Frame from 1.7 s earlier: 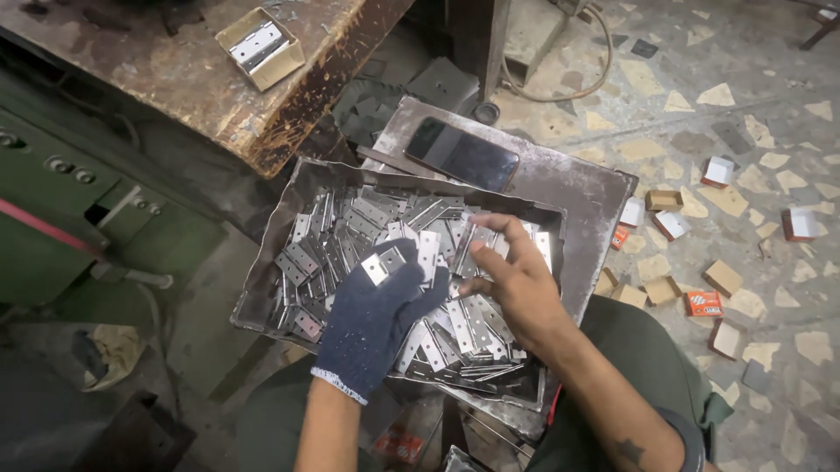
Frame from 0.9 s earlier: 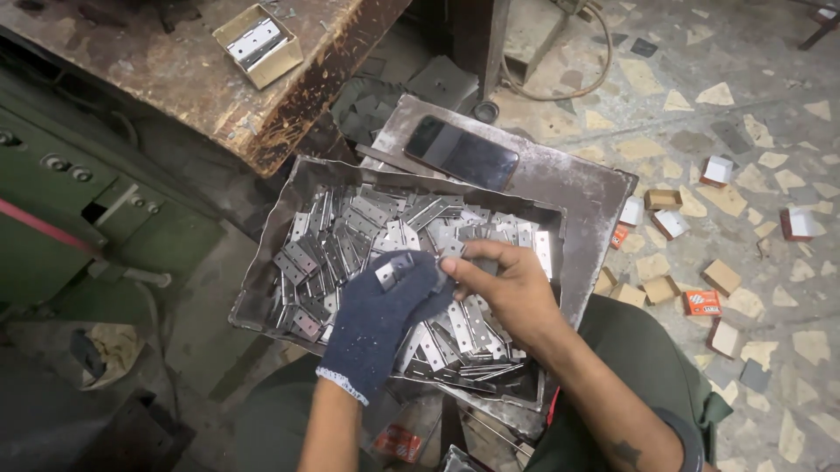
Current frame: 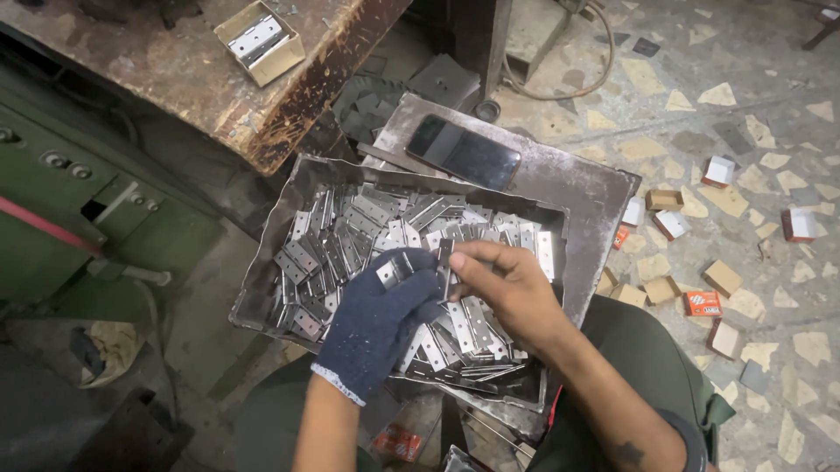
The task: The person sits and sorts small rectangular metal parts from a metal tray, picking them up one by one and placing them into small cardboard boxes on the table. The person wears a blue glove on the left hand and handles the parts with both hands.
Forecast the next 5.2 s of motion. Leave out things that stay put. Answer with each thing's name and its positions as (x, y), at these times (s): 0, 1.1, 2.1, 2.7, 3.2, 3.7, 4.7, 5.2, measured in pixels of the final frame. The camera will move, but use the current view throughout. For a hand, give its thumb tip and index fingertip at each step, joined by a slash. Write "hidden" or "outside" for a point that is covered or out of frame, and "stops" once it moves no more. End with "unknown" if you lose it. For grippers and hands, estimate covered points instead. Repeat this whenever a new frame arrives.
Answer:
metal hinge: (445, 262) (405, 258) hidden hidden hidden hidden hidden hidden
metal hinge: hidden (464, 249) (442, 260) hidden hidden hidden hidden hidden
metal hinge: hidden hidden hidden (466, 251) (441, 259) (438, 264) hidden hidden
left hand: (426, 280)/(433, 264) (415, 283)/(427, 261) (441, 285)/(439, 267) (403, 271)/(411, 250) (419, 274)/(419, 270) (438, 286)/(440, 280) (390, 258)/(388, 239) (387, 255)/(386, 240)
right hand: (454, 265)/(442, 267) (474, 245)/(466, 226) (446, 276)/(440, 264) (479, 236)/(465, 245) (458, 260)/(446, 251) (448, 272)/(437, 261) (450, 263)/(440, 219) (501, 276)/(484, 210)

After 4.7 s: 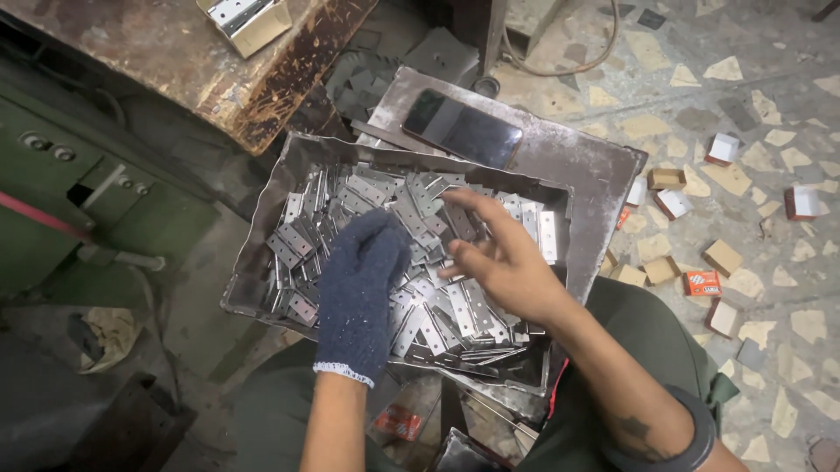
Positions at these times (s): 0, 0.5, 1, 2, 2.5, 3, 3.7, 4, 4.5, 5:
small brown cardboard box: (245, 20) (245, 20) (245, 20) (263, 33) (451, 241) (685, 155) (631, 257) stops
bunch of metal hinges: hidden hidden hidden hidden hidden (430, 270) (283, 283) (285, 291) (283, 277) (291, 274)
packed stack of metal hinges: (238, 12) (238, 12) (238, 12) hidden hidden (427, 272) hidden hidden hidden hidden
left hand: (391, 237)/(390, 217) (389, 234)/(388, 219) (265, 44)/(263, 26) (285, 38)/(253, 8) (425, 324)/(459, 305) (438, 270)/(446, 240) (329, 274)/(312, 250) (306, 276)/(308, 254) (330, 269)/(309, 265) (335, 273)/(314, 270)
right hand: (454, 243)/(444, 197) (506, 256)/(490, 188) (500, 229)/(494, 211) (492, 225)/(483, 215) (418, 291)/(441, 201) (651, 158)/(729, 135) (359, 289)/(351, 209) (331, 285)/(314, 203) (346, 264)/(304, 191) (356, 245)/(284, 198)

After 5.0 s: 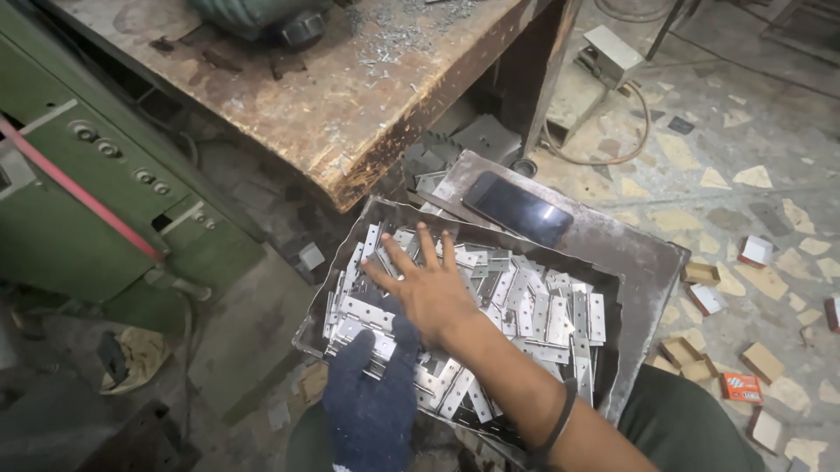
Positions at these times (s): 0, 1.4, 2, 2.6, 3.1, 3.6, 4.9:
bunch of metal hinges: (364, 330) (411, 317) (406, 321) (401, 322) stops
left hand: (404, 335)/(383, 329) (444, 322)/(443, 306) (442, 326)/(445, 310) (423, 325)/(427, 313) (415, 322)/(417, 313) (417, 327)/(420, 309) (418, 329)/(422, 307)
right hand: (421, 310)/(363, 260) (452, 271)/(438, 261) (414, 267)/(386, 253) (377, 260)/(384, 231) (385, 260)/(383, 225) (402, 255)/(386, 246) (371, 269)/(357, 268)

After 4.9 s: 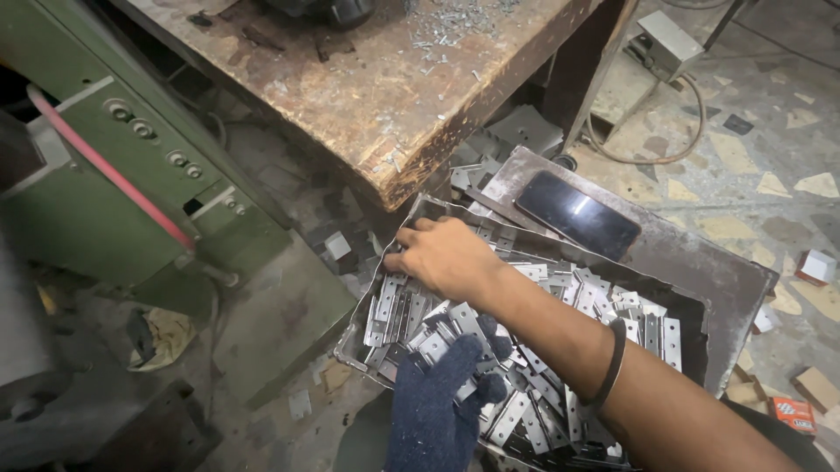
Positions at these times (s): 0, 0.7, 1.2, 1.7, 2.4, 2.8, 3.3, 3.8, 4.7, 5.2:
bunch of metal hinges: (444, 334) (445, 334) (441, 326) (377, 358) (320, 375) (328, 376) (320, 381) (314, 385) (445, 314) (447, 316)
left hand: (470, 342)/(473, 317) (471, 346)/(470, 319) (469, 343)/(470, 317) (401, 435)/(401, 409) (321, 375)/(332, 343) (331, 381)/(343, 349) (328, 381)/(346, 348) (345, 377)/(350, 345) (486, 320)/(479, 299) (477, 318)/(480, 297)
right hand: (414, 268)/(397, 264) (413, 264)/(393, 262) (451, 244)/(444, 230) (480, 304)/(443, 281) (396, 380)/(372, 343) (400, 365)/(383, 328) (403, 304)/(398, 283) (390, 308)/(389, 304) (614, 304)/(595, 272) (603, 316)/(603, 292)

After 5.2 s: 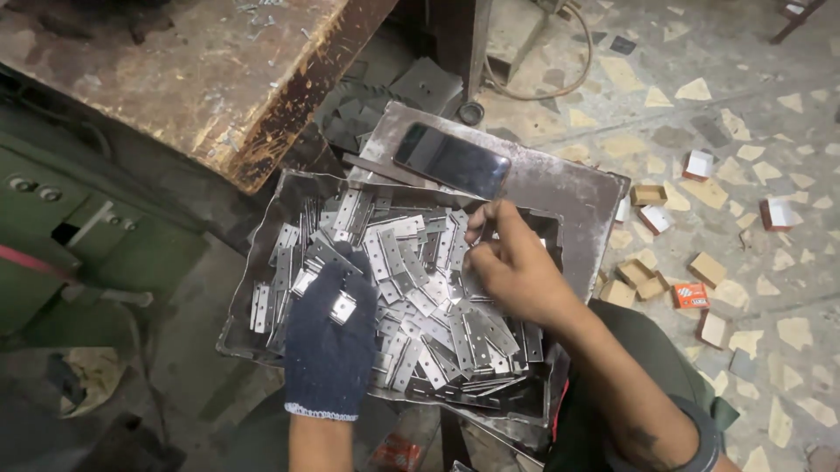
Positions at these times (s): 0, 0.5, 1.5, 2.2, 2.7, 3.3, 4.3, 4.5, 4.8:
bunch of metal hinges: (319, 285) (356, 283) (399, 300) (384, 293) (388, 291) (409, 299) (405, 290) (409, 291) (413, 295)
metal hinge: (482, 236) (460, 257) (437, 290) hidden hidden hidden hidden hidden hidden
metal hinge: hidden hidden hidden (484, 273) (437, 291) (442, 289) hidden hidden hidden
metal hinge: hidden hidden hidden hidden hidden hidden (481, 268) (454, 284) (449, 288)
left hand: (349, 280)/(351, 259) (391, 304)/(397, 276) (435, 319)/(446, 299) (401, 311)/(419, 279) (424, 321)/(436, 297) (437, 312)/(446, 302) (437, 310)/(448, 283) (434, 313)/(446, 295) (434, 319)/(446, 303)
right hand: (475, 251)/(472, 228) (463, 260)/(436, 226) (450, 304)/(440, 287) (494, 265)/(481, 260) (455, 299)/(441, 284) (453, 301)/(449, 287) (480, 275)/(478, 234) (468, 285)/(455, 277) (463, 289)/(452, 285)

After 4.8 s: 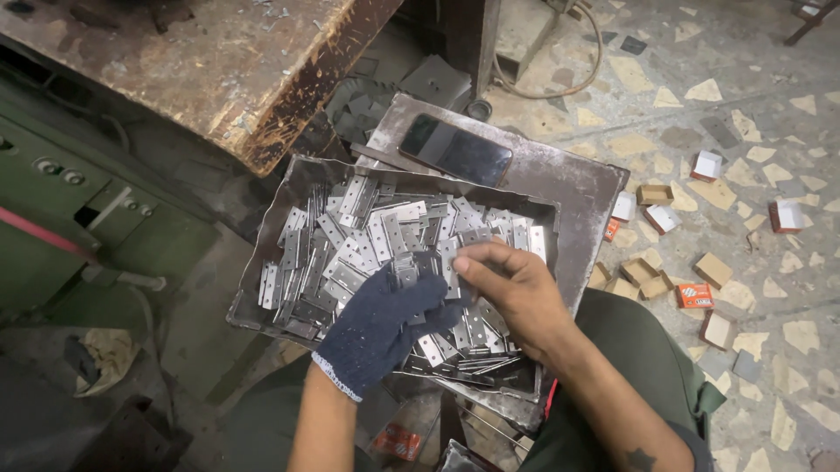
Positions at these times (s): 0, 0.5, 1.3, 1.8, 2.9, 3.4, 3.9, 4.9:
bunch of metal hinges: (415, 270) (419, 273) (366, 258) (363, 253) (397, 254) (392, 256) stops
metal hinge: hidden hidden hidden (469, 310) (435, 242) (425, 252) stops
left hand: (434, 293)/(445, 279) (446, 306)/(463, 289) (367, 277)/(375, 241) (380, 266)/(387, 237) (432, 293)/(437, 261) (420, 268)/(427, 262) (423, 262)/(423, 253) (427, 262)/(423, 254)
right hand: (462, 268)/(452, 265) (457, 268)/(449, 267) (472, 361)/(459, 349) (493, 351)/(476, 337) (446, 263)/(439, 239) (444, 274)/(435, 258) (443, 277)/(435, 255) (445, 281)/(435, 256)

